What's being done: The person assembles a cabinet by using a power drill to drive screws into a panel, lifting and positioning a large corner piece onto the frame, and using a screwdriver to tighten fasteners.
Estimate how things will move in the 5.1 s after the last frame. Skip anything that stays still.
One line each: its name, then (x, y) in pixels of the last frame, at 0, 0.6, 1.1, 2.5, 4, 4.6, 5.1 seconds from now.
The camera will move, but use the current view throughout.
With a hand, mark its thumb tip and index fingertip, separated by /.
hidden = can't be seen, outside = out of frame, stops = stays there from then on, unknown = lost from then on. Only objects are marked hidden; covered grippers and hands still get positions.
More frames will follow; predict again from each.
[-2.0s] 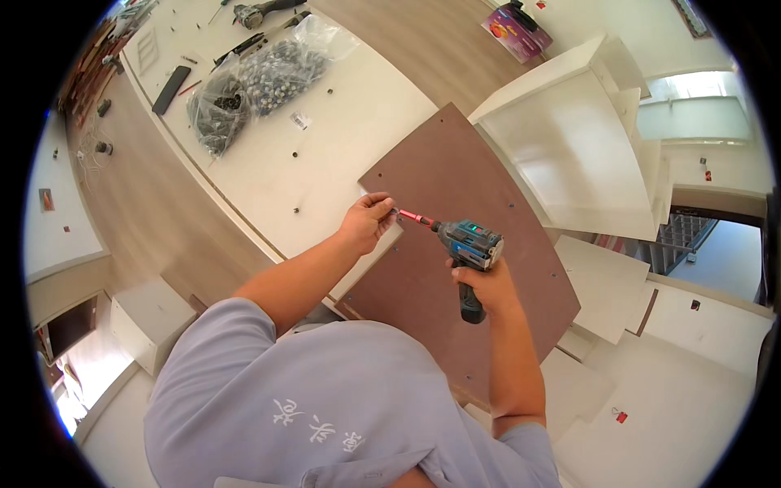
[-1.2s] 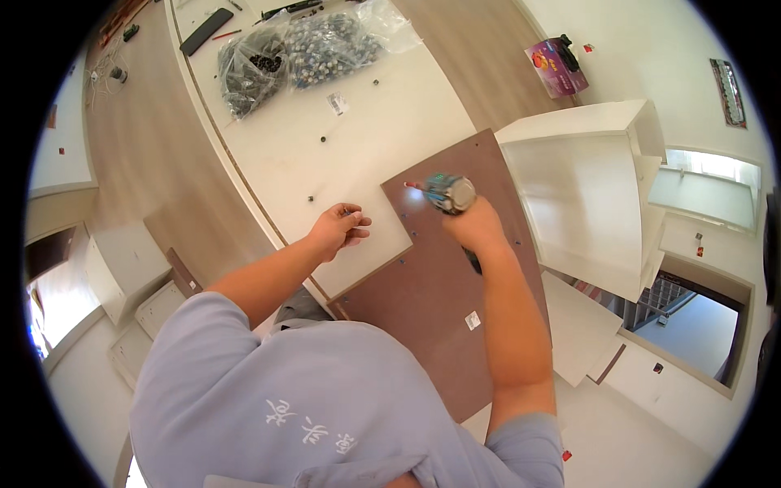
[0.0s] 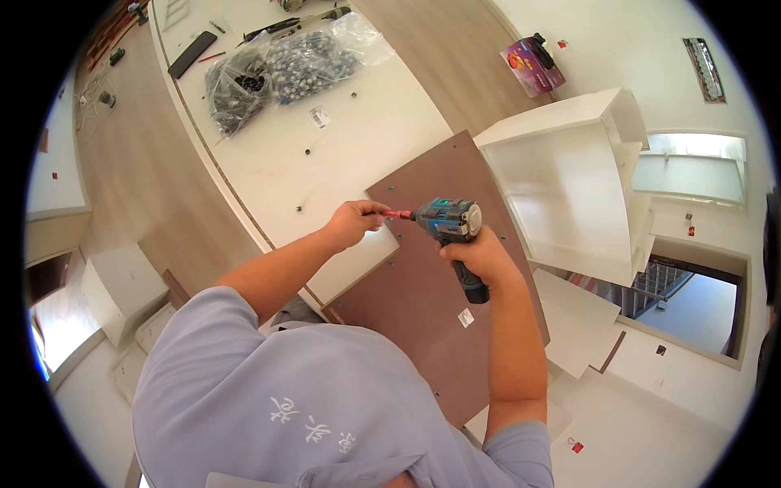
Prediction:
blue and black cordless drill with red bit: (450, 224) (495, 177) (492, 147) (347, 273) (330, 215) stops
small connector screw: (381, 213) (453, 149) (456, 141) (467, 150) hidden hidden hidden
left hand: (380, 221)/(386, 211) (286, 153)/(287, 139) (287, 163)/(289, 147) (361, 251)/(362, 250) (405, 349)/(423, 330) (436, 385)/(450, 364) (475, 382)/(485, 357)
right hand: (447, 252)/(446, 247) (478, 188)/(481, 189) (491, 169)/(494, 167) (367, 294)/(372, 263) (377, 433)/(380, 427) (376, 473)/(378, 471) (422, 466)/(422, 463)

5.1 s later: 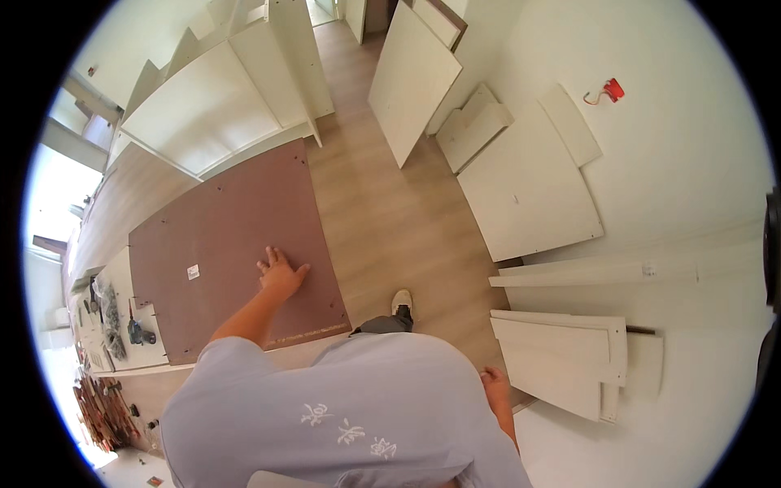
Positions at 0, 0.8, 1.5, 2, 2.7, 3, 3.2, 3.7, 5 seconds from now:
large brown notched panel: (226, 259) (226, 259) (226, 259) (226, 259) (234, 283) (240, 288) (245, 286) (240, 263) (203, 203)
left hand: (305, 269)/(274, 248) (318, 226)/(284, 225) (318, 180)/(290, 174) (318, 172)/(294, 174) (334, 241)/(350, 251) (335, 271)/(340, 270) (335, 269)/(339, 270) (326, 226)/(328, 225) (280, 93)/(292, 103)
right hand: (482, 375)/(485, 368) (504, 209)/(502, 209) (407, 112)/(405, 113) (336, 78)/(334, 81) (290, 102)/(289, 109) (298, 133)/(296, 143) (308, 134)/(303, 144) (293, 124)/(293, 135) (238, 26)/(228, 30)

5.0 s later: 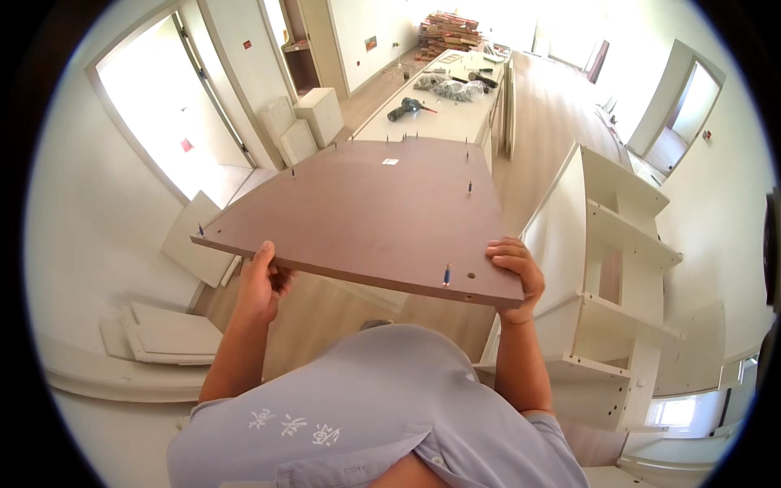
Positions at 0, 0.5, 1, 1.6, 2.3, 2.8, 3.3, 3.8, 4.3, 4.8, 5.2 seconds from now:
large brown notched panel: (378, 195) (396, 197) (394, 72) (425, 55) (445, 64) (531, 152) (571, 211) (578, 261) (578, 267) (571, 270) (563, 280)
left hand: (268, 244)/(279, 259) (259, 201)/(262, 196) (249, 96)/(249, 96) (281, 37)/(287, 42) (297, 102)/(311, 104) (380, 85)/(394, 97) (450, 91)/(463, 96) (506, 173)/(518, 175) (521, 183)/(534, 181) (515, 201)/(526, 203) (509, 208)/(519, 206)
right hand: (487, 275)/(497, 262) (549, 207)/(545, 197) (622, 5)/(628, 11) (551, 20)/(563, 36) (526, 150)/(528, 161) (643, 116)/(646, 153) (700, 222)/(708, 250) (678, 293)/(679, 313) (669, 307)/(666, 324) (664, 310)/(665, 326) (670, 378)/(678, 378)

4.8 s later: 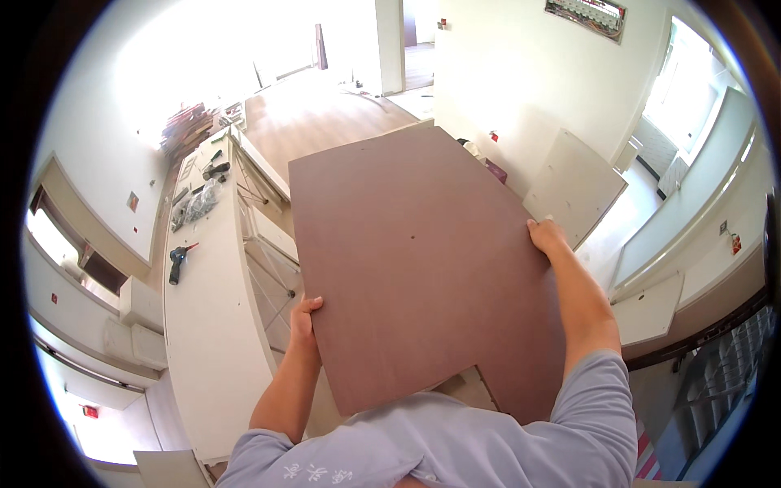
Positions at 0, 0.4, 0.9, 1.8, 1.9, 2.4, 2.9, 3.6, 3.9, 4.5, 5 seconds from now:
large brown notched panel: (421, 268) (428, 275) (444, 275) (437, 262) (439, 259) (448, 216) (499, 137) (501, 145) (494, 149) (482, 235) (478, 246)
left hand: (320, 299)/(331, 283) (322, 306)/(330, 287) (317, 300)/(336, 287) (315, 262)/(332, 250) (314, 262)/(330, 248) (288, 172)/(304, 168) (308, 100)/(327, 103) (318, 115)/(346, 117) (322, 116)/(345, 120) (350, 192)/(360, 191) (354, 222)/(363, 221)
right hand: (529, 221)/(542, 226) (589, 268)/(596, 258) (563, 393)/(535, 382) (606, 368)/(595, 338) (621, 362)/(607, 332) (697, 273)/(683, 256) (682, 204)/(658, 193) (681, 209)/(660, 197) (677, 212)/(656, 203) (617, 303)/(607, 298) (599, 318)/(590, 315)

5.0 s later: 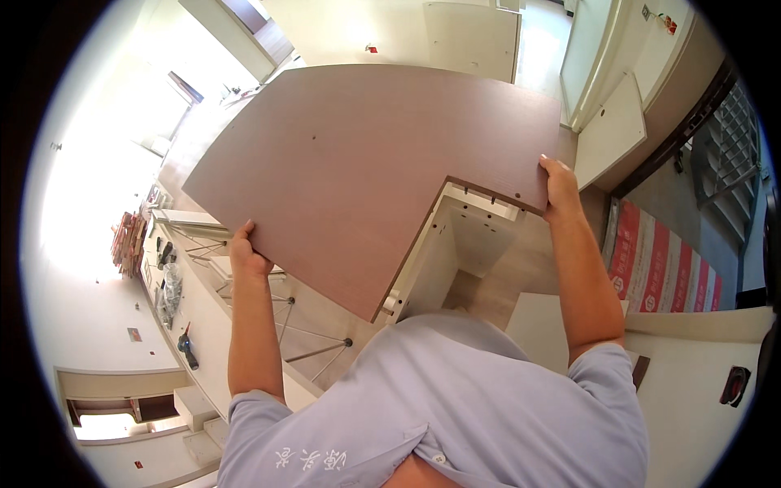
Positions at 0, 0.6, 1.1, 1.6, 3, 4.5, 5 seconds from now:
large brown notched panel: (360, 161) (366, 171) (367, 173) (366, 175) (290, 141) stops
left hand: (249, 220)/(259, 212) (273, 237)/(279, 233) (275, 239)/(278, 235) (282, 244)/(279, 239) (313, 372)/(318, 365) (319, 225)/(300, 208) (315, 242)/(315, 232)
right hand: (541, 155)/(532, 156) (527, 174)/(538, 161) (530, 178)/(537, 165) (532, 177)/(540, 159) (323, 210)/(320, 173) (494, 162)/(508, 132) (503, 161)/(514, 134)

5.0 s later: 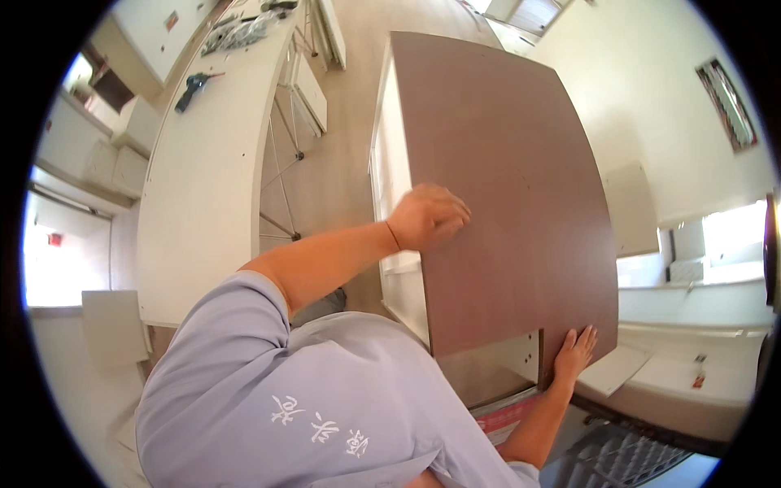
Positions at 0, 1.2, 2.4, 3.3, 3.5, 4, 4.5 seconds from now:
left hand: (455, 228)/(463, 222) (258, 223)/(245, 197) (316, 79)/(320, 78) (332, 63)/(335, 66) (324, 57)/(327, 59) (329, 44)/(333, 46) (382, 26)/(381, 30)
right hand: (567, 331)/(586, 325) (424, 102)/(435, 80) (431, 40)/(429, 47) (471, 71)/(495, 78) (499, 82)/(525, 90) (512, 101)/(533, 98) (534, 103)/(555, 108)

